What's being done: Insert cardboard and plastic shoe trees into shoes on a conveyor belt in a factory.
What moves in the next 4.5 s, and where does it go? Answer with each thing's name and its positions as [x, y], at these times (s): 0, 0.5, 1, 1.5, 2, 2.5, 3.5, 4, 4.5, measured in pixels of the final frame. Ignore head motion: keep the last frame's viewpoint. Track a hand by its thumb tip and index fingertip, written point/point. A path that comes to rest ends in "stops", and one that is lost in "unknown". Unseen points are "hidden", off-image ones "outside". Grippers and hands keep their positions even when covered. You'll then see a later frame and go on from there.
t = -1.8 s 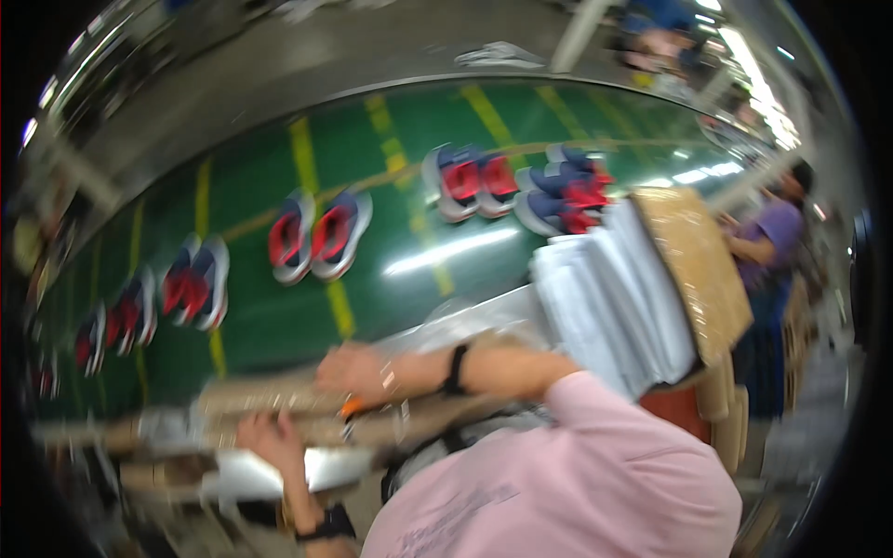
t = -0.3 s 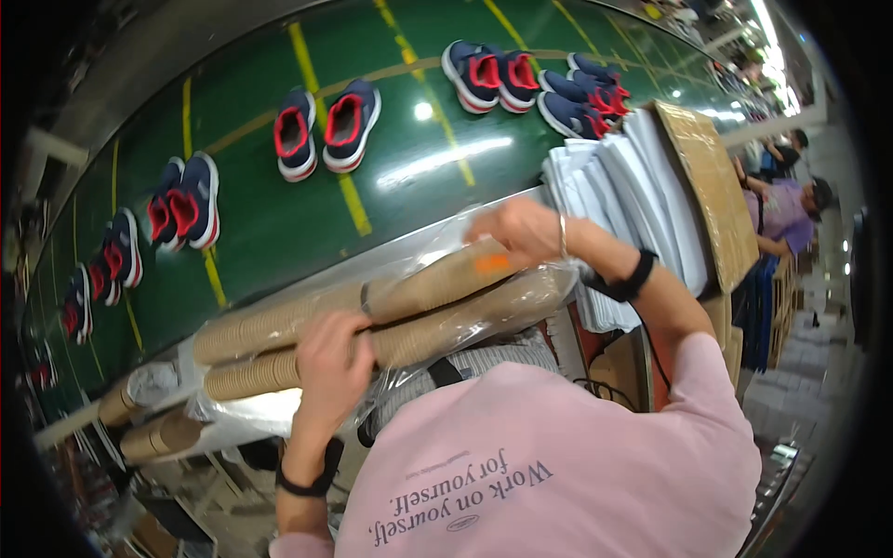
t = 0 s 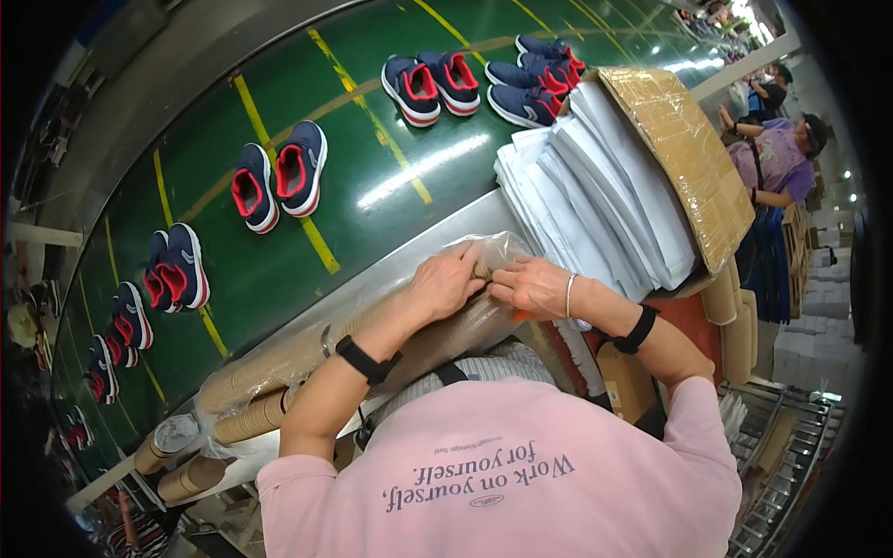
navy and red sneaker: [410, 91] [410, 91] [410, 91] [410, 91] [410, 91] [410, 91] [339, 144] [215, 267] [212, 258]
navy and red sneaker: [451, 82] [451, 82] [451, 82] [451, 82] [451, 82] [451, 82] [383, 127] [238, 236] [231, 225]
navy and red sneaker: [525, 106] [525, 106] [525, 106] [525, 106] [525, 106] [525, 106] [502, 93] [274, 192] [277, 176]
navy and red sneaker: [525, 78] [525, 78] [525, 78] [525, 78] [525, 78] [525, 78] [515, 69] [271, 164] [287, 168]
navy and red sneaker: [547, 67] [547, 67] [547, 67] [547, 67] [547, 67] [547, 67] [547, 67] [547, 67] [581, 74]
navy and red sneaker: [550, 52] [550, 52] [550, 52] [550, 52] [550, 52] [550, 52] [550, 52] [550, 52] [580, 46]
long stack of cardboard shoe trees: [342, 335] [361, 320] [364, 322] [350, 327] [335, 333] stops
clear plastic bag: [370, 328] [385, 315] [367, 321] [369, 317] [353, 320] [287, 343] stops
left hand: [478, 280]/[483, 245] [467, 278]/[460, 237] [487, 258]/[473, 231] [476, 276]/[483, 221] [463, 257]/[455, 225] [457, 209]/[450, 183] [408, 164]/[387, 155] [260, 261]/[241, 260] [304, 185]/[284, 156]
right hand: [514, 313]/[500, 295] [550, 321]/[538, 306] [507, 296]/[502, 244] [499, 270]/[484, 228] [503, 285]/[490, 266] [631, 53]/[625, 39] [528, 81]/[513, 61] [285, 175]/[270, 158] [647, 107]/[634, 92]

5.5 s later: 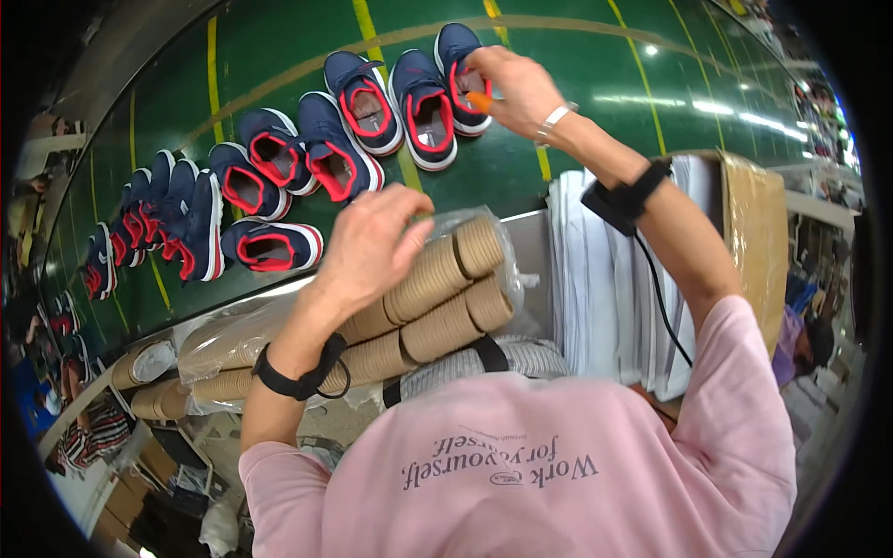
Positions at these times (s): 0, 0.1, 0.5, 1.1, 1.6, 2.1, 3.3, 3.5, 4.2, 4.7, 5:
navy and red sneaker: [423, 110] [423, 110] [423, 110] [423, 110] [423, 110] [423, 110] [423, 110] [423, 110] [441, 123] [478, 160] [478, 160]
long stack of cardboard shoe trees: [356, 314] [356, 314] [318, 329] [283, 344] [283, 344] [283, 344] [283, 344] [283, 344] [283, 344] [270, 344] [273, 362]
brown cardboard shoe tree: hidden hidden [479, 286] [526, 357] [502, 417] hidden [453, 188] [461, 154] [457, 143] hidden hidden
brown cardboard shoe tree: hidden hidden hidden hidden hidden hidden hidden hidden hidden [408, 294] [437, 290]
white tissue sheet: hidden hidden hidden hidden [658, 211] [523, 280] [453, 188] [461, 154] [458, 145] hidden hidden
left hand: [425, 229]/[423, 211] [451, 270]/[450, 242] [488, 312]/[487, 264] [525, 354]/[529, 341] [486, 432]/[511, 404] [543, 255]/[550, 213] [451, 205]/[446, 175] [452, 186]/[460, 144] [447, 128]/[435, 127] [399, 312]/[397, 274] [404, 330]/[402, 283]
right hand: [469, 92]/[481, 71] [517, 129]/[527, 124] [486, 290]/[484, 291] [662, 280]/[667, 269] [665, 241]/[678, 215] [546, 234]/[547, 195] [454, 207]/[501, 146] [459, 198]/[496, 138] [463, 193]/[469, 152] [426, 289]/[427, 285] [461, 285]/[457, 287]

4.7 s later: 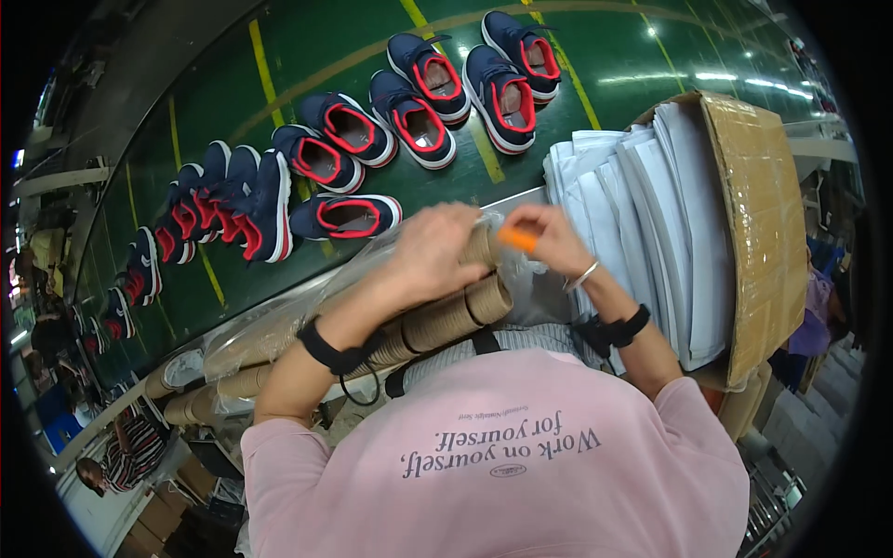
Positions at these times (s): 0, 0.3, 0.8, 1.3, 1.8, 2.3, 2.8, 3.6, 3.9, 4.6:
navy and red sneaker: [412, 120] [412, 120] [412, 120] [412, 120] [412, 120] [412, 120] [412, 120] [412, 120] [412, 120] [429, 102]
long stack of cardboard shoe trees: [349, 300] [353, 317] [259, 424] stops
brown cardboard shoe tree: [487, 243] [511, 240] [545, 377] hidden hidden hidden [343, 281] [518, 214] [556, 235] [481, 130]
white tissue sheet: hidden hidden [667, 177] [535, 224] [449, 266] [436, 292] [559, 277] [534, 195] [552, 224] [481, 130]
left hand: [480, 259]/[476, 222] [483, 281]/[480, 232] [533, 386]/[542, 376] [533, 218]/[538, 181] [414, 259]/[404, 276] [362, 290]/[360, 273] [344, 313]/[335, 288] [523, 196]/[539, 178] [522, 217]/[517, 159] [452, 105]/[445, 94]
right hand: [503, 237]/[502, 235] [533, 234]/[530, 236] [695, 193]/[707, 184] [552, 199]/[570, 143] [417, 247]/[404, 213] [423, 257]/[417, 244] [564, 268]/[539, 254] [542, 277]/[656, 244] [552, 188]/[588, 182] [491, 143]/[509, 109]

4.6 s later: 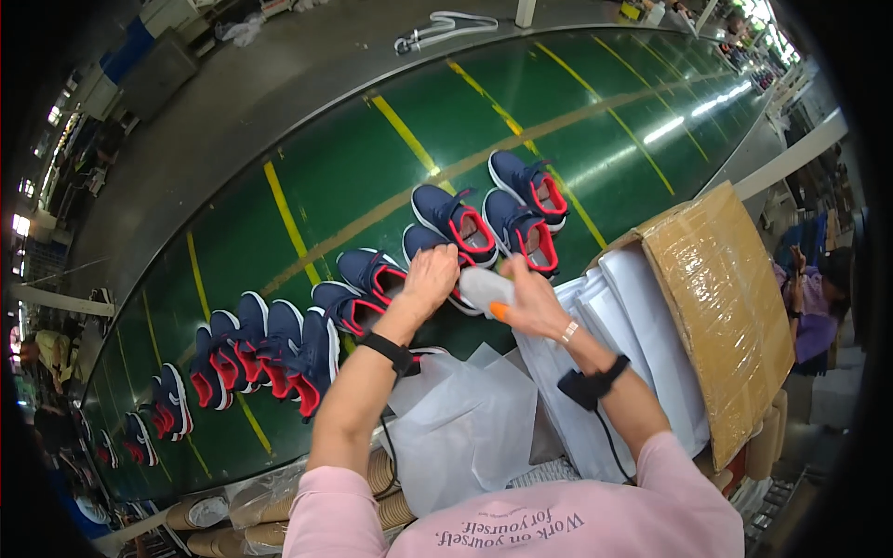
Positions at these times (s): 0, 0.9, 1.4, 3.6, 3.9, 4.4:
navy and red sneaker: [435, 265] [452, 255] [409, 281] hidden [505, 215] [505, 215]
brown cardboard shoe tree: [486, 290] [470, 267] hidden hidden hidden hidden
brown cardboard shoe tree: hidden hidden hidden [542, 389] [540, 398] [504, 352]
white tissue sheet: [486, 290] [471, 267] hidden hidden hidden hidden
white tissue sheet: [460, 425] [460, 425] [460, 425] [518, 342] [536, 382] [503, 349]
left hand: [456, 265]/[448, 256] [465, 247]/[449, 251] [424, 272]/[403, 279] [551, 413]/[565, 375] [554, 378]/[557, 373] [478, 355]/[473, 335]
right hand: [496, 301]/[507, 266] [485, 310]/[479, 288] [447, 406]/[458, 387] [546, 395]/[649, 349] [534, 443]/[548, 440] [505, 390]/[527, 334]

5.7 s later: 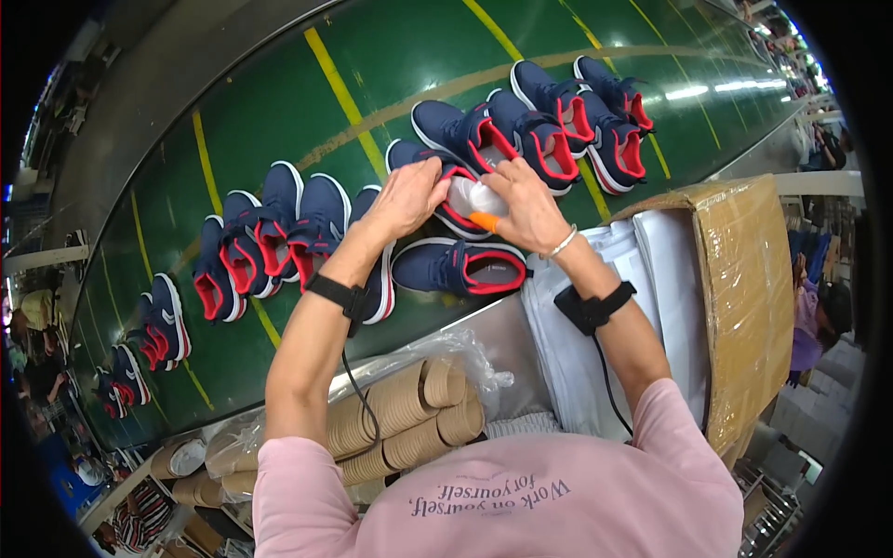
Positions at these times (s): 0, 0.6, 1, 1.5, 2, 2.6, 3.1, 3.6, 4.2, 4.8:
navy and red sneaker: [371, 254] [371, 254] [371, 254] [371, 254] [311, 247] [289, 251] stops
navy and red sneaker: [459, 268] [459, 268] [459, 268] [433, 275] [358, 234] [343, 228] stops
navy and red sneaker: [440, 188] [444, 187] [448, 185] [448, 185] [448, 185] [451, 181] [392, 244] stops
navy and red sneaker: [463, 137] [463, 137] [463, 137] [463, 137] [463, 137] [481, 132] [446, 204] stops
navy and red sneaker: [318, 227] [318, 227] [318, 227] [320, 227] [269, 252] [239, 286] [246, 282] stops
navy and red sneaker: [278, 218] [278, 218] [278, 218] [279, 209] [233, 254] [207, 296] [218, 302] stops
long stack of cardboard shoe trees: [374, 459] [374, 459] [374, 459] [374, 459] [374, 459] [374, 459] [330, 452] [325, 442] [324, 463] [353, 475]
brown cardboard shoe tree: hidden hidden hidden hidden hidden hidden hidden [434, 431] [475, 421] [481, 505]
left hand: [450, 183]/[431, 179] [453, 188]/[439, 185] [359, 219]/[356, 214] [297, 261]/[278, 237] [256, 291]/[231, 278] [233, 330]/[218, 326] [408, 462]/[405, 443] [439, 443]/[426, 419] [437, 452]/[421, 425] [468, 522]/[486, 504]
right hand: [483, 215]/[485, 182] [481, 238]/[483, 212] [498, 245]/[490, 222] [476, 258]/[472, 252] [379, 250]/[386, 237] [481, 173]/[490, 154] [492, 349]/[488, 339] [454, 419]/[453, 413] [506, 411]/[504, 410] [667, 294]/[684, 275]

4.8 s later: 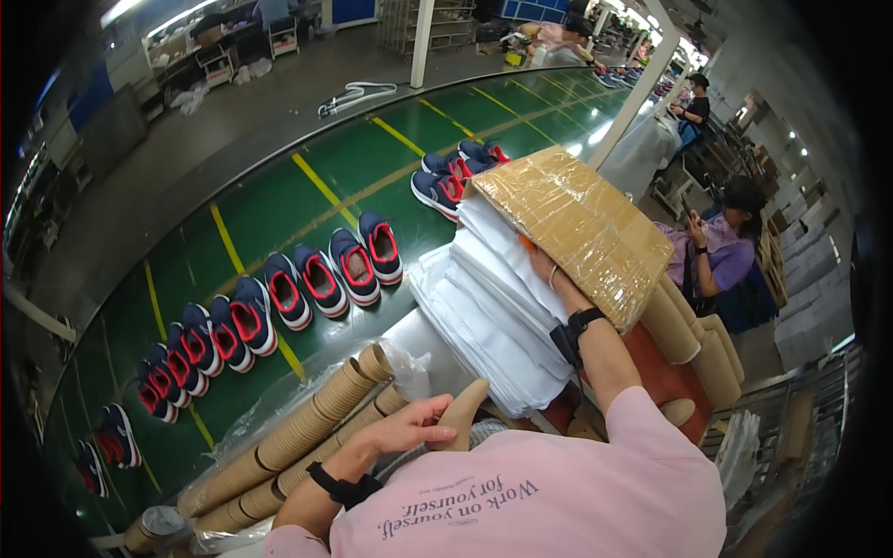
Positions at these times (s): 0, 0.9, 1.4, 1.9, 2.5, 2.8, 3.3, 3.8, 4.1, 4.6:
long stack of cardboard shoe trees: [314, 466] [314, 466] [314, 466] [314, 466] [314, 466] [314, 466] [314, 466] [314, 466] [259, 485] [256, 499]
brown cardboard shoe tree: [459, 416] [413, 271] [418, 287] [378, 255] [393, 252] [394, 251] hidden hidden hidden hidden
brown cardboard shoe tree: hidden hidden hidden hidden hidden hidden hidden hidden [358, 431] [383, 418]
white tissue sheet: [500, 237] [405, 253] [412, 276] [376, 251] [394, 253] [394, 253] hidden hidden hidden hidden
left hand: [454, 436]/[465, 420] [393, 265]/[417, 250] [417, 293]/[416, 275] [380, 264]/[376, 250] [383, 231]/[375, 213] [379, 239]/[375, 231] [383, 239]/[379, 231] [308, 300]/[316, 293] [368, 446]/[350, 412] [389, 447]/[372, 396]
right hand: [524, 240]/[532, 228] [419, 255]/[457, 204] [399, 261]/[403, 226] [387, 284]/[392, 245] [409, 258]/[409, 239] [407, 254]/[413, 235] [406, 246]/[411, 244] [374, 366]/[371, 359] [370, 430]/[370, 429] [422, 378]/[417, 374]

